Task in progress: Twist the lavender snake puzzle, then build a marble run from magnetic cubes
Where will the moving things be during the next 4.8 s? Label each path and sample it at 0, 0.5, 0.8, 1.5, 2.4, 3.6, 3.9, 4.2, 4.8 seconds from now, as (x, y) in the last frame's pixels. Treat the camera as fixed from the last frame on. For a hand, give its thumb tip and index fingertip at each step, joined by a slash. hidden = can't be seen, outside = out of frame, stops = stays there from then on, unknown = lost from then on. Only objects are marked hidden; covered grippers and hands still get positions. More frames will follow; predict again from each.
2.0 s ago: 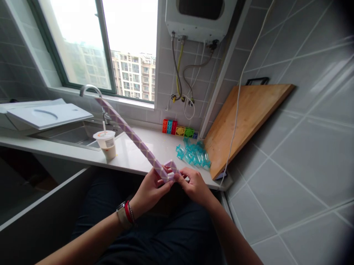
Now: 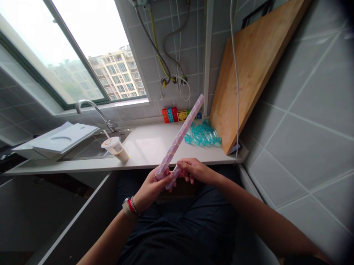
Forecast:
lavender snake puzzle: (175, 146) (173, 139) (168, 142) (156, 138) (154, 145) (158, 148) (178, 157) (189, 157) (198, 147)
left hand: (175, 176)/(171, 177) (172, 174)/(178, 172) (177, 175)/(176, 175) (174, 166)/(174, 170) (173, 168)/(172, 169) (176, 178)/(180, 167) (179, 186)/(187, 180) (183, 193)/(190, 191) (180, 183)/(183, 179)
right hand: (176, 165)/(178, 174) (174, 174)/(177, 174) (176, 170)/(177, 169) (175, 172)/(182, 175) (175, 170)/(181, 175) (185, 161)/(182, 166) (189, 157)/(176, 165) (189, 164)/(183, 164) (182, 160)/(186, 162)

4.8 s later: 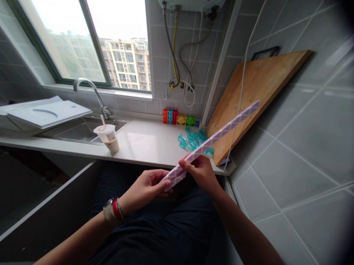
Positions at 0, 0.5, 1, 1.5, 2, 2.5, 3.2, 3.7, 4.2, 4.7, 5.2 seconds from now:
lavender snake puzzle: (196, 152) (194, 151) (195, 152) (203, 158) (188, 174) (186, 184) (172, 169) (186, 185) (165, 173) (182, 190) (186, 192)
left hand: (174, 183)/(175, 180) (183, 180)/(182, 180) (177, 172)/(182, 174) (174, 169)/(179, 175) (168, 161)/(173, 167) (170, 161)/(171, 165) (172, 163)/(168, 165) (169, 157)/(167, 158) (166, 166)/(163, 167) (164, 163)/(167, 158) (166, 164)/(166, 163)
right hand: (180, 161)/(182, 164) (177, 164)/(177, 164) (178, 164)/(179, 166) (176, 171)/(175, 167) (179, 162)/(175, 154) (174, 168)/(171, 173) (170, 172)/(171, 171) (171, 168)/(167, 168) (165, 180)/(161, 175) (170, 166)/(163, 171) (169, 169)/(164, 178)

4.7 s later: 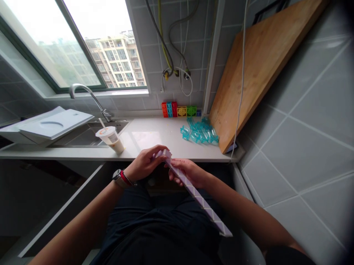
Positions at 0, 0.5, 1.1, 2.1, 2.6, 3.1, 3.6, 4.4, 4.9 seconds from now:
lavender snake puzzle: (187, 183) (190, 184) (165, 172) (209, 174) (182, 183) (169, 158) (164, 161) (172, 168) (170, 168)
left hand: (165, 157)/(167, 152) (166, 159)/(167, 158) (163, 166)/(164, 165) (179, 168)/(174, 173) (160, 156)/(159, 142) (151, 151)/(166, 149) (156, 166)/(161, 163) (156, 161)/(164, 155) (155, 164)/(163, 158)
right hand: (171, 160)/(166, 166) (170, 164)/(167, 172) (167, 180)/(170, 182) (183, 173)/(183, 174) (168, 168)/(169, 165) (168, 169)/(166, 155) (174, 166)/(165, 157) (170, 172)/(169, 165) (168, 175)/(165, 168)

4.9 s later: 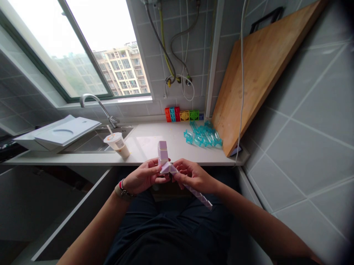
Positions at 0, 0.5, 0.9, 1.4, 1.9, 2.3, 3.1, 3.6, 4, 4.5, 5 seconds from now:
lavender snake puzzle: (176, 172) (188, 190) (188, 197) (184, 155) (189, 155) (192, 154) (206, 166) (200, 149) (202, 150) (194, 142) (189, 140)
left hand: (162, 168)/(169, 162) (159, 179)/(168, 168) (156, 192)/(167, 187) (162, 171)/(166, 165) (170, 171)/(174, 168) (172, 170)/(176, 165) (178, 167)/(171, 163) (179, 170)/(170, 169) (180, 169)/(177, 157) (183, 173)/(183, 166) (183, 172)/(185, 166)
right hand: (175, 179)/(171, 172) (174, 176)/(175, 186) (172, 186)/(169, 202) (181, 163)/(178, 160) (181, 163)/(180, 164) (182, 168)/(179, 165) (180, 167)/(185, 162) (180, 165)/(182, 166) (180, 164)/(179, 164) (179, 163)/(183, 154) (183, 159)/(183, 156)

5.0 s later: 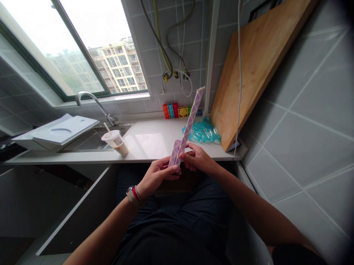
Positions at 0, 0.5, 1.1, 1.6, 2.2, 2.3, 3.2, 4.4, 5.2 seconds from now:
lavender snake puzzle: (186, 135) (186, 133) (192, 136) (196, 142) (200, 166) (201, 170) (190, 179) (188, 173) (188, 181)
left hand: (180, 168)/(182, 162) (177, 168)/(178, 156) (185, 162)/(179, 160) (182, 161)/(176, 161) (171, 155)/(172, 156) (169, 155)/(171, 155) (171, 164)/(174, 160) (167, 162)/(173, 157) (168, 154)/(173, 162)
right hand: (180, 155)/(181, 152) (183, 153)/(183, 142) (184, 152)/(186, 144) (184, 157)/(183, 148) (184, 165)/(178, 162) (185, 169)/(176, 166) (180, 162)/(175, 157) (176, 163)/(173, 163) (175, 168)/(174, 169)

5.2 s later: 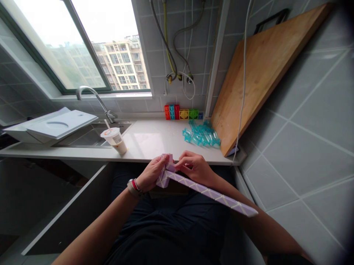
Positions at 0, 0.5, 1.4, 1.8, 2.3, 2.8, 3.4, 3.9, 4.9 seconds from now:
lavender snake puzzle: (188, 183) (188, 184) (185, 188) (181, 169) (178, 157) (180, 157) (179, 167) (174, 152) (176, 152)
left hand: (170, 156)/(173, 164) (170, 155)/(172, 164) (170, 158)/(172, 169) (157, 149)/(162, 153) (173, 163)/(168, 158) (174, 163)/(168, 159) (173, 171)/(166, 159) (156, 153)/(163, 145) (183, 169)/(183, 161)
right hand: (176, 170)/(175, 171) (176, 172)/(175, 170) (173, 177)/(176, 175) (185, 165)/(177, 159) (187, 154)/(182, 150) (188, 150)/(191, 151) (193, 150)/(187, 150) (188, 151)/(192, 147) (182, 159)/(186, 160)

